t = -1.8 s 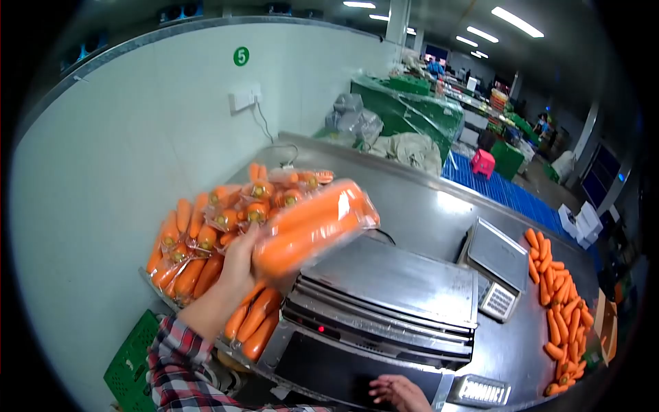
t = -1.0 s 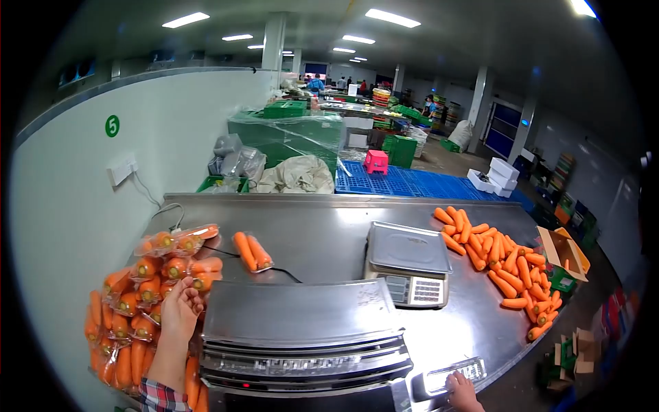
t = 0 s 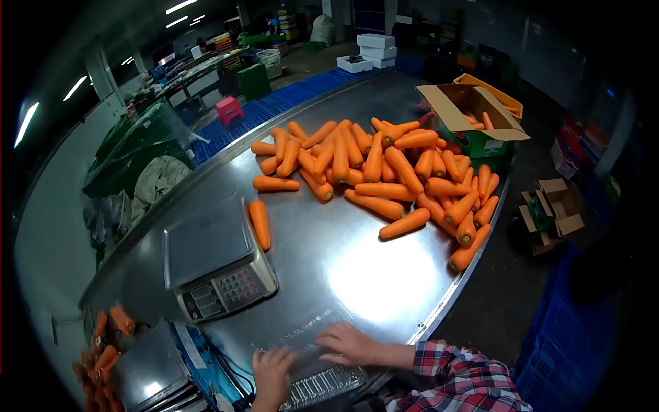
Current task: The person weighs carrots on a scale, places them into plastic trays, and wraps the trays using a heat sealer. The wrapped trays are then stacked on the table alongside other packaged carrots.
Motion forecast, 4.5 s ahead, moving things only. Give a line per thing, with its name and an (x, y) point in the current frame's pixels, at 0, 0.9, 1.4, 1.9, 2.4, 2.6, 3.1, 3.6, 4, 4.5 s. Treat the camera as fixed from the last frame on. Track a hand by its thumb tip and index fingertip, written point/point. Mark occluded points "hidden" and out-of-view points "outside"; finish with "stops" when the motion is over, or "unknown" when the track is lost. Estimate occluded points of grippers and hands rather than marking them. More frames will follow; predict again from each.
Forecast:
clear plastic tray: (301, 340) (326, 320) (329, 337) (315, 329) (318, 330) (314, 331) (311, 332) (334, 330) (337, 325) (332, 337)
large carrot: (404, 170) (395, 189) (319, 328) (227, 241) (234, 239) (234, 239) (225, 240) (304, 323) (331, 333) (322, 332)
carrot: (405, 224) (405, 224) (405, 224) (405, 224) (405, 224) (405, 224) (405, 224) (405, 224) (414, 234) (353, 317)
left hand: (288, 369)/(295, 356) (310, 352)/(311, 339) (305, 343)/(276, 308) (302, 361)/(297, 348) (308, 354)/(303, 344) (305, 354)/(300, 346) (302, 354)/(297, 347) (287, 348)/(252, 328) (317, 351)/(308, 328) (320, 333)/(286, 305)
right hand: (325, 354)/(324, 344) (410, 199)/(406, 193) (341, 309)/(329, 316) (238, 256)/(236, 239) (267, 233)/(270, 220) (269, 231)/(274, 218) (230, 251)/(236, 230) (331, 320)/(322, 314) (399, 241)/(399, 228) (368, 327)/(351, 319)

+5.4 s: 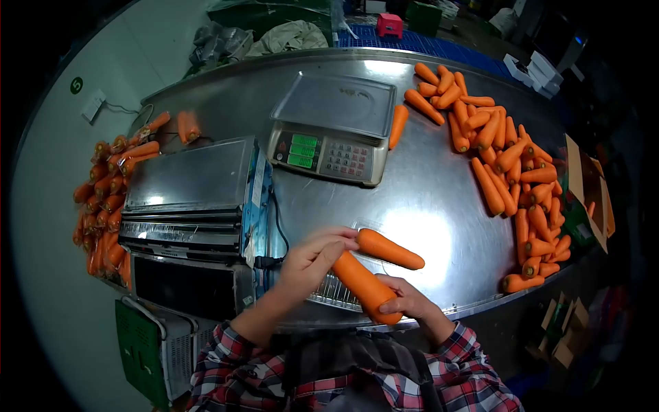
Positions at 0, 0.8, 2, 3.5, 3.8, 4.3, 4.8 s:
clear plastic tray: (391, 260) (391, 260) (391, 260) (343, 230) (179, 191) (153, 192) (153, 192)
large carrot: (390, 249) (390, 249) (390, 249) (333, 236) (175, 196) (151, 199) (151, 199)
carrot: (364, 285) (360, 297) (423, 245) (360, 218) (184, 179) (157, 181) (157, 181)
left hand: (340, 249)/(353, 244) (322, 277)/(335, 264) (285, 360)/(296, 348) (286, 217)/(288, 207) (142, 187)/(150, 183) (120, 215)/(119, 218) (126, 222)/(125, 227)
right hand: (380, 307)/(361, 286) (373, 324)/(361, 297) (431, 264)/(440, 242) (416, 243)/(416, 246) (219, 187)/(224, 189) (193, 204)/(202, 210) (187, 227)/(195, 233)

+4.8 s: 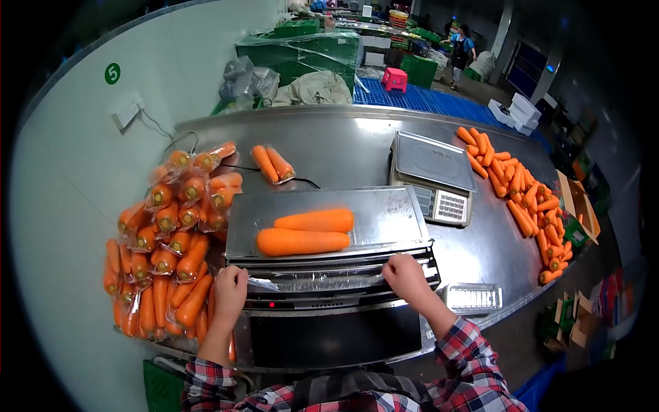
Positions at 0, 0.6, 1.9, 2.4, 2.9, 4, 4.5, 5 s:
stack of clear plastic trays: (472, 299) (472, 299) (472, 299) (472, 299) (472, 299) (472, 299) (476, 298) (496, 286)
clear plastic tray: (305, 233) (308, 234) (327, 353) (354, 380) (338, 373) hidden hidden hidden
large carrot: (303, 242) (303, 243) (341, 362) (322, 387) (327, 384) hidden hidden hidden
carrot: (315, 220) (316, 223) (324, 351) (371, 383) (356, 364) hidden hidden hidden
clear plastic tray: hidden hidden hidden hidden hidden hidden (479, 296) (495, 285)
clear cling film: (314, 279) (312, 247) (327, 272) (327, 272) (327, 272) hidden hidden hidden
left hand: (245, 272)/(241, 279) (267, 215)/(268, 215) (269, 361)/(278, 361) (265, 350)/(277, 349) (299, 337)/(347, 345) (162, 222)/(171, 210) (411, 212)/(411, 207) (489, 281)/(484, 279)
right hand: (385, 268)/(391, 272) (353, 210)/(355, 208) (355, 336)/(358, 330) (356, 374)/(342, 383) (388, 333)/(371, 338) (460, 307)/(456, 303) (483, 313)/(479, 307) (498, 241)/(493, 237)

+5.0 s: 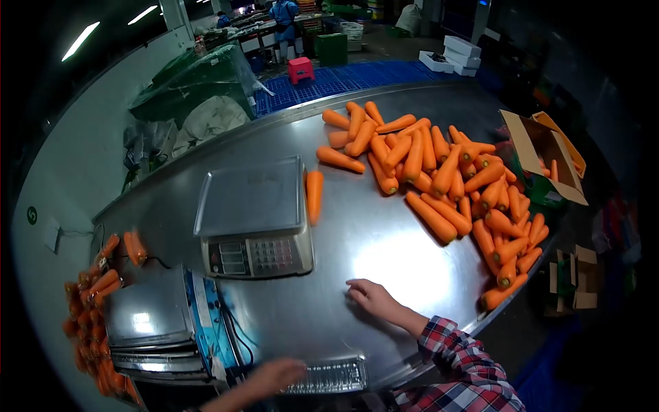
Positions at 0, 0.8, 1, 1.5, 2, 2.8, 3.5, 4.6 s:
clear plastic tray: (321, 375) (319, 373) (319, 374) (320, 362) (340, 335) stops
carrot: (314, 196) (314, 196) (314, 196) (342, 205) (363, 304) (324, 324) (324, 320) (326, 336)
long carrot: (340, 160) (340, 160) (340, 160) (340, 160) (340, 160) (338, 158) (398, 271) (349, 320)
left hand: (297, 375)/(301, 366) (304, 401)/(303, 389) (305, 401)/(307, 390) (307, 388)/(307, 377) (338, 333)/(326, 311) (313, 347)/(303, 320) (314, 337)/(300, 316) (313, 348)/(305, 323)
right hand: (351, 293)/(349, 284) (339, 207)/(350, 197) (323, 211)/(338, 199) (353, 211)/(341, 216) (390, 293)/(375, 297) (327, 164)/(330, 144) (387, 236)/(386, 229) (381, 322)/(383, 306)

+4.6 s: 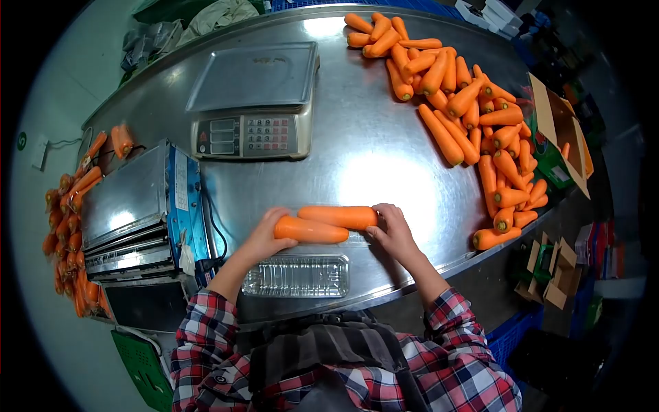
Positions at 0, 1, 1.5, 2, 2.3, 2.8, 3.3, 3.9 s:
clear plastic tray: (325, 233) (326, 228) (330, 224) (134, 239) (97, 224) (89, 230) stops
carrot: (311, 231) (317, 232) (320, 230) (130, 247) (95, 229) (88, 237) stops
long carrot: (339, 217) (340, 214) (345, 212) (135, 226) (96, 215) (90, 221) stops
clear cling film: hidden hidden hidden hidden (119, 256) (114, 256) (86, 254) (112, 226)
left hand: (294, 243)/(289, 214) (298, 235)/(285, 216) (295, 232)/(291, 213) (107, 249)/(108, 232) (82, 231)/(84, 221) (87, 267)/(86, 269) (58, 252)/(60, 260) (84, 215)/(87, 213)
right hand: (373, 227)/(378, 208) (371, 227)/(375, 201) (384, 226)/(386, 223) (188, 230)/(194, 221) (122, 216)/(127, 206) (134, 254)/(140, 258) (95, 241)/(100, 252) (111, 197)/(118, 199)

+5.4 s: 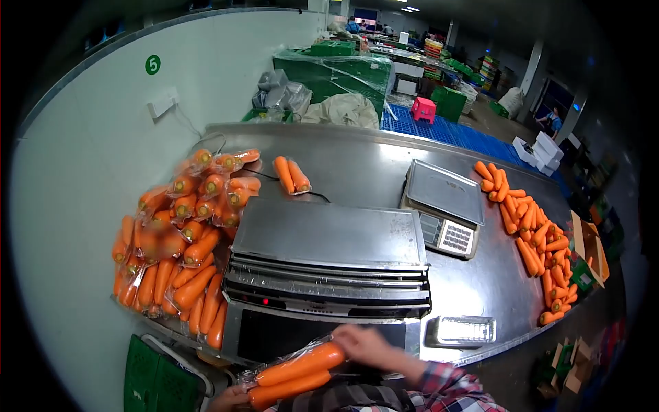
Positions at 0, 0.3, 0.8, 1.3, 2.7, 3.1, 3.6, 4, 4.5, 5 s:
clear plastic tray: (293, 375) (350, 390) (350, 393) (291, 385) hidden hidden hidden hidden hidden hidden
carrot: (289, 388) (339, 400) (334, 403) (284, 397) hidden hidden hidden hidden hidden hidden
long carrot: (301, 365) (364, 389) (366, 388) (298, 375) hidden hidden hidden hidden hidden hidden
clear plastic tray: hidden hidden hidden hidden (462, 330) (470, 326) (496, 291) (499, 290) (494, 289) (489, 278)
tapered carrot: (510, 207) (510, 207) (510, 207) (510, 207) (510, 207) (510, 207) (510, 207) (513, 205) (498, 197) (487, 204)
left hand: (251, 391)/(262, 389) (279, 400)/(296, 384) (366, 374)/(383, 364) (231, 368)/(253, 371) (205, 193)/(209, 201) (469, 282)/(461, 277) (483, 296)/(488, 293) (489, 298)/(491, 295) (486, 298)/(486, 297) (487, 288)/(486, 287)
right hand: (349, 326)/(348, 321) (339, 362)/(328, 364) (382, 345)/(357, 349) (354, 340)/(331, 342) (468, 349)/(468, 344) (473, 346)/(474, 342) (519, 247)/(514, 246) (520, 209)/(515, 213) (501, 212)/(497, 209) (505, 247)/(500, 243)

